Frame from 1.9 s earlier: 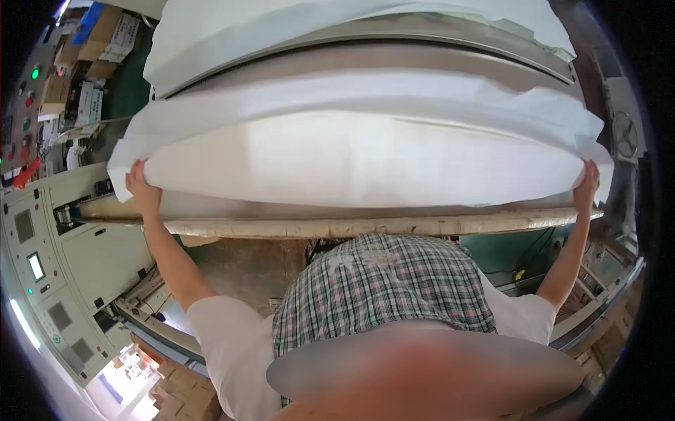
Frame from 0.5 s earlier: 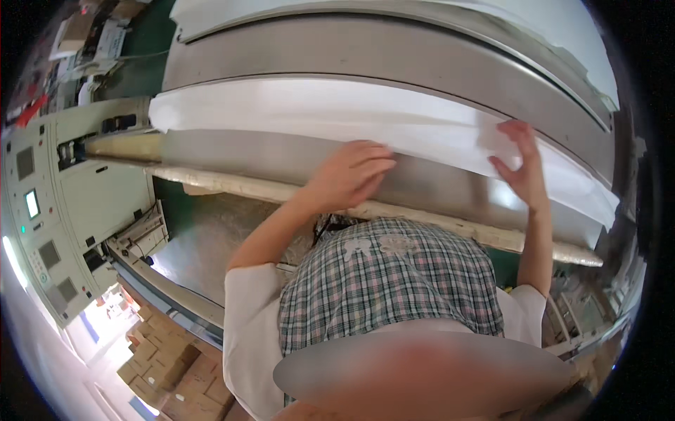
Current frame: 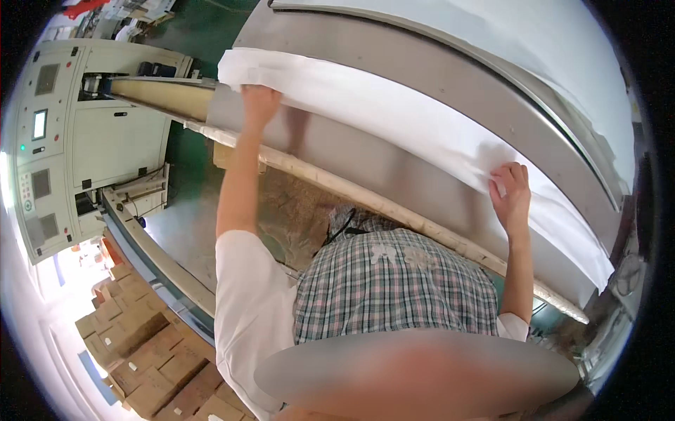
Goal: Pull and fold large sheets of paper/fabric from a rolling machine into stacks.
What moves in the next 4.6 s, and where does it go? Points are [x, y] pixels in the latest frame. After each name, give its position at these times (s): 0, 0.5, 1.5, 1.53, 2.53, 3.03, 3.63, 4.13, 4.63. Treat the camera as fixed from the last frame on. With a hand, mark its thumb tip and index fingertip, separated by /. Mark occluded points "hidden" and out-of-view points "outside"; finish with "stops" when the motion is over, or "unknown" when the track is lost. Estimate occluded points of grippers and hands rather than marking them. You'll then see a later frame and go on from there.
long white tissue paper bundle: [411, 121] [400, 114] [440, 151] [444, 153] [468, 166] [363, 191] [367, 190] [354, 158] [276, 122]
left hand: [283, 87]/[278, 71] [246, 43]/[243, 40] [298, 85]/[290, 79] [301, 86]/[292, 80] [318, 90]/[304, 82] [285, 106]/[275, 94] [290, 109]/[279, 96] [320, 137]/[312, 117] [333, 146]/[325, 131]
right hand: [498, 184]/[499, 177] [459, 162]/[457, 147] [546, 215]/[551, 201] [549, 218]/[554, 203] [596, 227]/[597, 231] [537, 259]/[537, 229] [535, 251]/[526, 233] [519, 229]/[515, 218] [425, 164]/[426, 168]

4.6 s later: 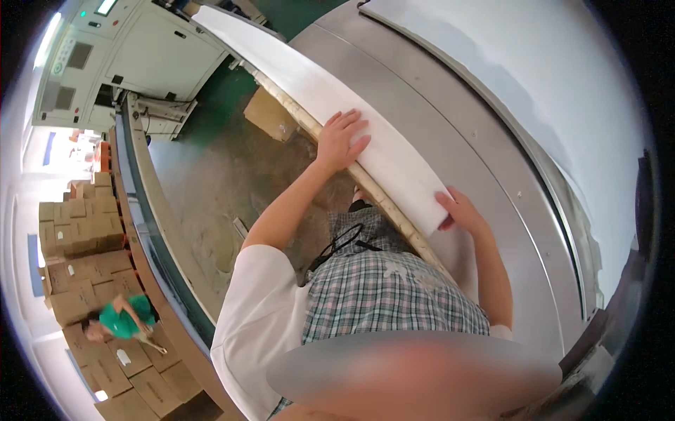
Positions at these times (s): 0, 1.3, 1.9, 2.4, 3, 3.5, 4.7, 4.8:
long white tissue paper bundle: [322, 100] outside outside outside outside outside hidden hidden
long white tissue paper bundle: hidden hidden [499, 60] [499, 56] [500, 62] [503, 77] [537, 161] [541, 151]
left hand: [366, 138]/[365, 123] outside outside outside [451, 36]/[463, 21] [431, 39]/[448, 21] [372, 16]/[390, 1] [396, 23]/[412, 8]
right hand: [439, 192]/[437, 198] [500, 161]/[501, 166] [502, 163]/[503, 168] [502, 160]/[503, 166] [503, 154]/[504, 160] [474, 40]/[485, 41] [592, 288]/[602, 271] [596, 311]/[606, 298]

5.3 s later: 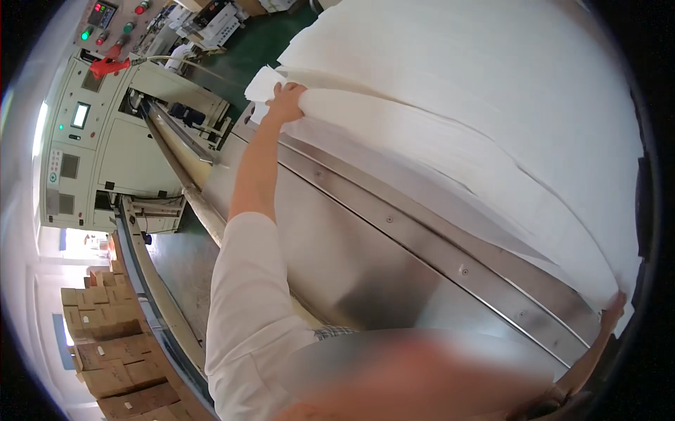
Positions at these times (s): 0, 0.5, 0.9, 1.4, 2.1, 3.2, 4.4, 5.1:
long white tissue paper bundle: [469, 163] [411, 188] [357, 310] [360, 318] [396, 299] [341, 234] [402, 266] [418, 298]
left hand: [301, 114]/[306, 90] [240, 92]/[244, 67] [218, 179]/[219, 158] [212, 210]/[220, 191] [268, 172]/[276, 167] [239, 169]/[240, 165] [256, 182]/[251, 174] [267, 196]/[263, 182]

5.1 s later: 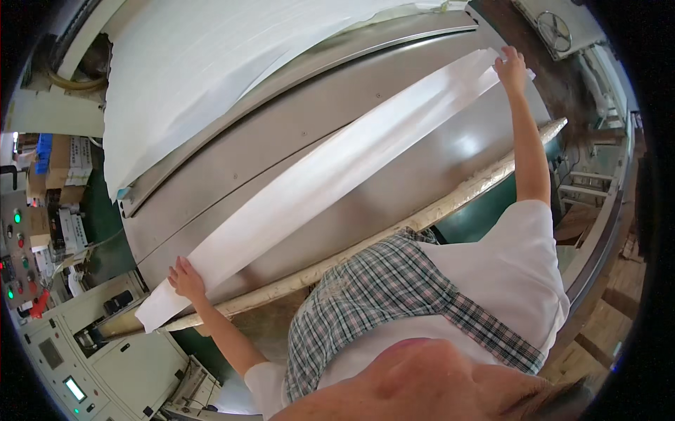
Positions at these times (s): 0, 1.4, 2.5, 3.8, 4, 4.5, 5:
long white tissue paper bundle: [311, 184] [228, 286] [135, 332] [79, 312] stops
left hand: [184, 261]/[177, 259] [210, 293]/[196, 289] [166, 295]/[161, 290] [134, 203]/[136, 206] [124, 200]/[125, 198] [113, 177]/[116, 174] [114, 184]/[120, 181]
right hand: [500, 56]/[505, 48] [410, 159]/[396, 145] [253, 150]/[257, 146] [260, 152]/[265, 151] [258, 153]/[263, 152] [261, 154]/[267, 152] [255, 156]/[260, 154]

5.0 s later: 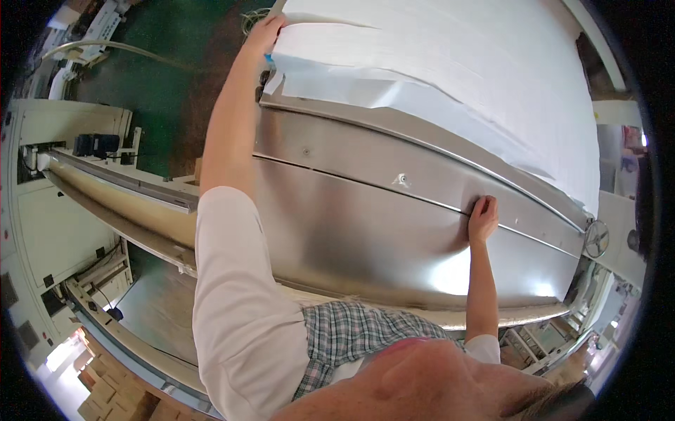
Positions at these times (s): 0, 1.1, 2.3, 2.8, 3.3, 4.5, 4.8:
long white tissue paper bundle: [459, 89] [490, 124] [532, 169] [535, 243] [481, 290] [499, 265] [480, 256]
left hand: [284, 17]/[289, 22] [364, 90]/[369, 46] [297, 77]/[305, 49] [289, 132]/[289, 91] [257, 263]/[259, 240] [482, 293]/[492, 285] [418, 257]/[415, 244]
right hand: [484, 197]/[485, 198] [467, 91]/[472, 83] [586, 207]/[592, 197] [590, 269]/[596, 260] [555, 296]/[561, 287] [528, 271]/[537, 261] [514, 278]/[516, 274]

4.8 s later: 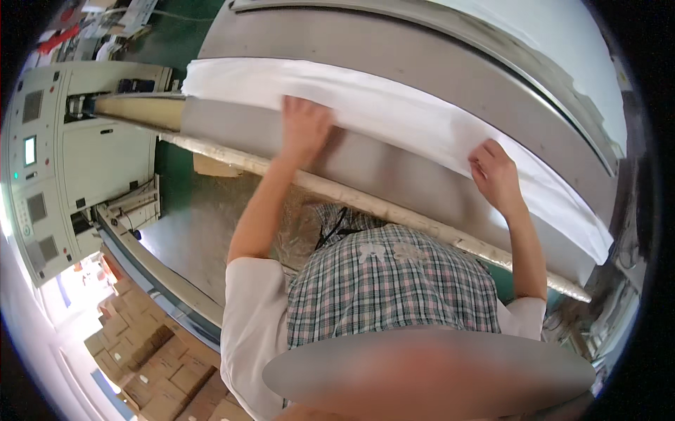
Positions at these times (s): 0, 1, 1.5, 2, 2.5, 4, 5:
long white tissue paper bundle: [406, 118] [271, 80] [386, 140] [436, 141] [428, 142] [377, 162] [165, 130]
left hand: [330, 117]/[325, 103] [246, 43]/[244, 44] [214, 92]/[211, 93] [262, 84]/[253, 81] [294, 87]/[283, 77] [266, 138]/[263, 118] [281, 132]/[272, 126]
right hand: [478, 168]/[477, 157] [485, 179]/[488, 164] [496, 180]/[504, 162] [525, 183]/[527, 159] [598, 223]/[602, 224] [522, 208]/[516, 181] [505, 87]/[506, 88]

